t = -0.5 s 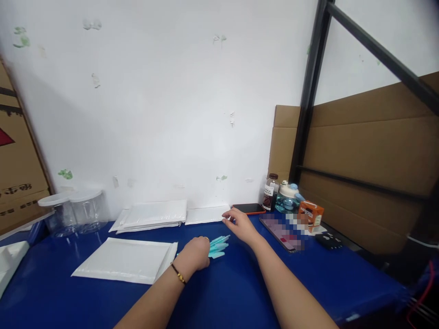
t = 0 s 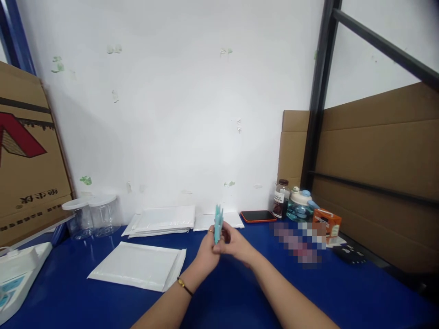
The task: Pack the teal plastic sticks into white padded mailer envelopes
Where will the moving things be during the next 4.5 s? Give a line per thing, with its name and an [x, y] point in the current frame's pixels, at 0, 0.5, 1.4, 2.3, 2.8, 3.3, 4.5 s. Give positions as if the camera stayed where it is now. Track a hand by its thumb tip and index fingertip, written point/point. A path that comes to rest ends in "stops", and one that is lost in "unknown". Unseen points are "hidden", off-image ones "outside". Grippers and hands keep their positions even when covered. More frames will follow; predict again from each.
bunch of teal plastic sticks: [218, 225] [237, 228] [248, 222] [244, 213] [196, 198] hidden hidden
white padded mailer envelope: [139, 266] [139, 266] [170, 248] [219, 226] [201, 213] [196, 218] hidden
left hand: [222, 238]/[223, 228] [165, 286]/[183, 234] [170, 264]/[177, 237] [227, 232]/[217, 211] [211, 212]/[191, 200] [208, 228]/[185, 201] [170, 222]/[169, 225]
right hand: [217, 243]/[215, 221] [229, 220]/[229, 223] [245, 211]/[239, 222] [244, 206]/[242, 192] [229, 192]/[226, 176] [203, 208]/[198, 202] unknown

